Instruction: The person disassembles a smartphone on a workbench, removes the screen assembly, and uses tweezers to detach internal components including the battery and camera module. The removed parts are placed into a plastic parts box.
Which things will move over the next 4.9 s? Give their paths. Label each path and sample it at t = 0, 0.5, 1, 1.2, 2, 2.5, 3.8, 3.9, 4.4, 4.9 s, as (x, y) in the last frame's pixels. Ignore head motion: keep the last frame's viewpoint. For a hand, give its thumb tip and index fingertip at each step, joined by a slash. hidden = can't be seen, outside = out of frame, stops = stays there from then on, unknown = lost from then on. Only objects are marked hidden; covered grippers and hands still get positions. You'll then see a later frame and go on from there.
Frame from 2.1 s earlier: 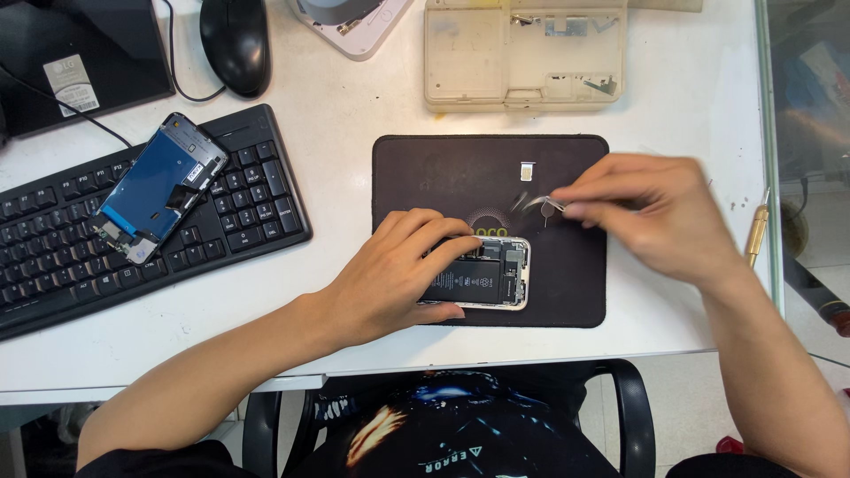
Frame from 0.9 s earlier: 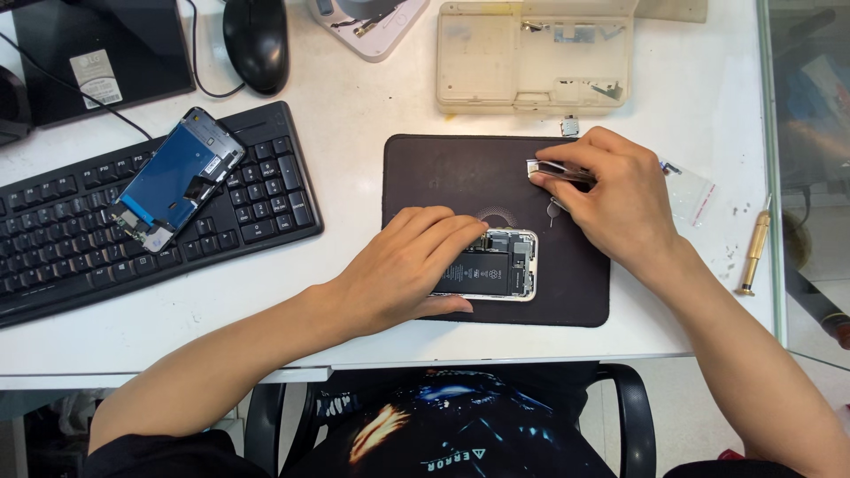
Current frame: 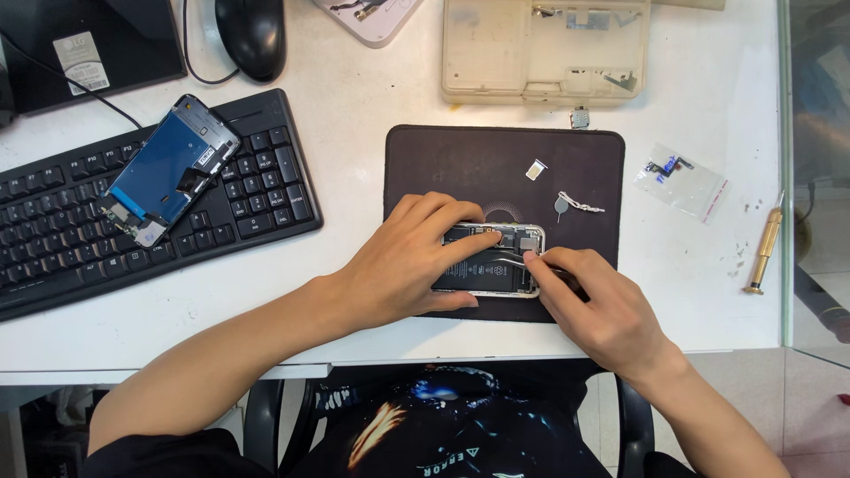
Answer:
curved metal tweezers: (534, 267) (559, 266) (528, 278) (514, 292) (512, 301) (533, 246) (513, 269) (511, 267) stops
left hand: (471, 311)/(494, 241) (455, 310)/(479, 228) (442, 304)/(467, 225) (441, 304)/(466, 219) (444, 305)/(472, 231) (440, 305)/(495, 240) (437, 299)/(458, 226) stops
right hand: (547, 285)/(531, 253) (558, 268)/(556, 249) (504, 273)/(496, 242) (493, 273)/(487, 242) (498, 270)/(488, 242) (527, 258)/(524, 228) (503, 266)/(507, 245) stops

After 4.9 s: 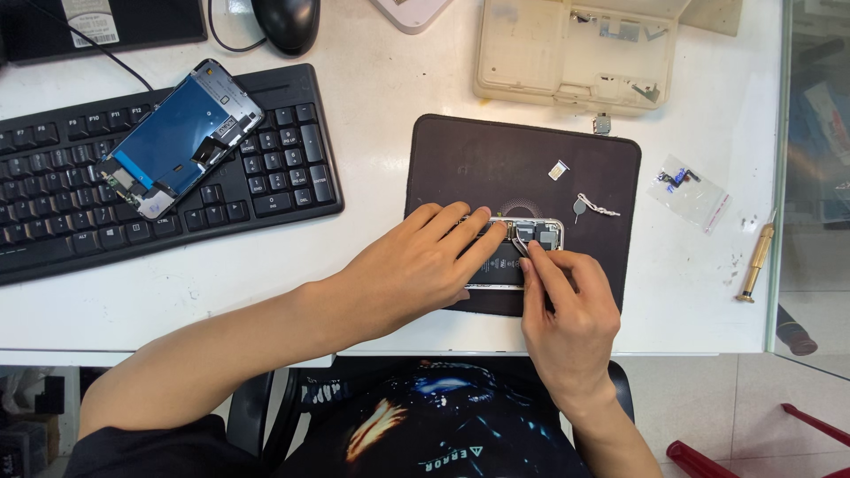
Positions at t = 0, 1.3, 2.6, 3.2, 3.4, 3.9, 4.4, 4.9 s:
curved metal tweezers: (533, 262) (558, 264) (543, 264) stops
right hand: (528, 263)/(532, 245) (547, 272)/(551, 245) (537, 275)/(540, 257) (536, 275)/(538, 258) (536, 274)/(538, 256) stops

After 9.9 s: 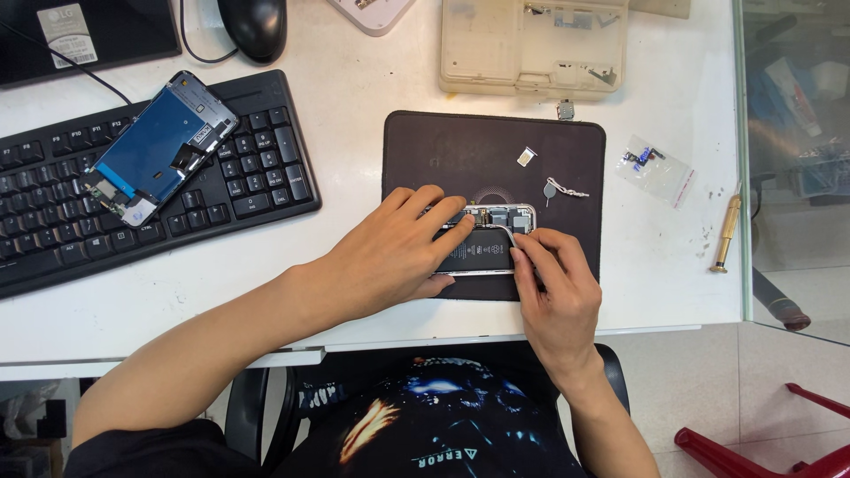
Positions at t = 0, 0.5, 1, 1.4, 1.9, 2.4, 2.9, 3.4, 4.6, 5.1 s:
opened smartphone body: (467, 240) (467, 240) (469, 240) (471, 240) (476, 239) (473, 236) (471, 237) (490, 242) stops
curved metal tweezers: (518, 248) (518, 248) (521, 251) (528, 253) (601, 223) (560, 200) (586, 214) (622, 223) (484, 228) (474, 225)
left hand: (446, 287)/(464, 222) (447, 287)/(465, 222) (448, 289)/(467, 219) (432, 283)/(448, 203) (435, 253)/(443, 212) (415, 293)/(427, 193) (417, 292)/(416, 203) (436, 294)/(439, 201) stops
right hand: (515, 254)/(517, 237) (515, 252)/(516, 236) (515, 254)/(519, 238) (523, 255)/(527, 238) (589, 224)/(603, 203) (523, 228)/(527, 207) (542, 210)/(546, 187) (611, 232)/(617, 216) (489, 237)/(480, 215) (495, 232)/(471, 212)

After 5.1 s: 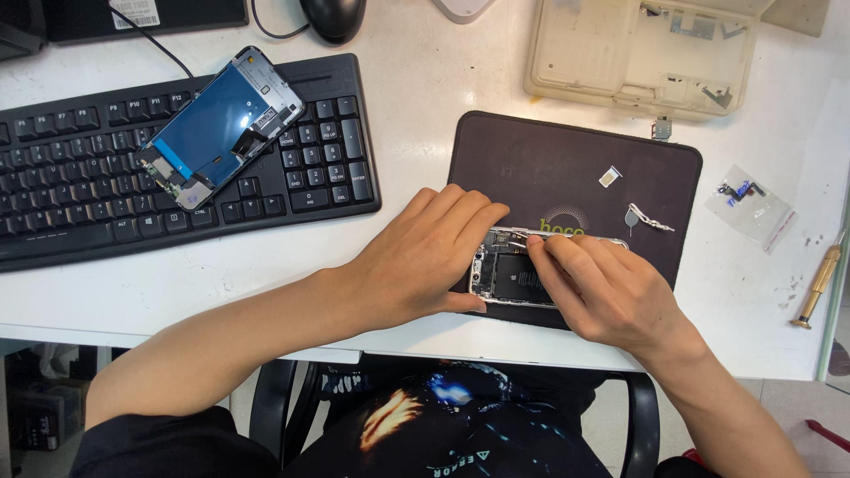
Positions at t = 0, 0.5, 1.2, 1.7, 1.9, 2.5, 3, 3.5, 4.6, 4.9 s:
curved metal tweezers: (534, 248) (529, 242) (552, 239) (552, 257) (544, 266) (548, 264) (595, 217) (665, 27) (546, 246) (542, 242)
dual-lens rear camera module: (497, 240) (497, 240) (497, 240) (497, 240) (497, 240) (497, 250) (539, 210) (598, 37) stops
right hand: (555, 259)/(534, 235) (556, 258)/(534, 230) (559, 260)/(537, 228) (529, 269)/(538, 231) (521, 269)/(524, 239) (523, 269)/(527, 246) (582, 219)/(578, 209) (637, 36)/(647, 34) (524, 250)/(525, 239) (525, 250)/(528, 239)

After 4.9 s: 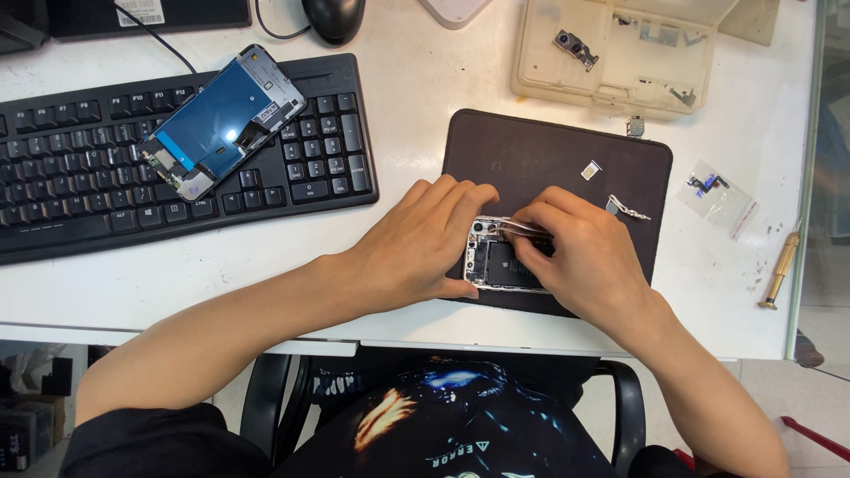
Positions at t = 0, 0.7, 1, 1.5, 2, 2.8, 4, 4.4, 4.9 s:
curved metal tweezers: (530, 231) (552, 215) (501, 283) (501, 282) (498, 283) (513, 285) (500, 290) (494, 303) (500, 320)
right hand: (515, 239)/(517, 229) (522, 235)/(527, 217) (478, 279)/(488, 262) (479, 276)/(486, 264) (477, 276)/(485, 266) (487, 272)/(498, 261) (482, 267)/(496, 257) (485, 268)/(497, 260) (489, 280)/(498, 272)

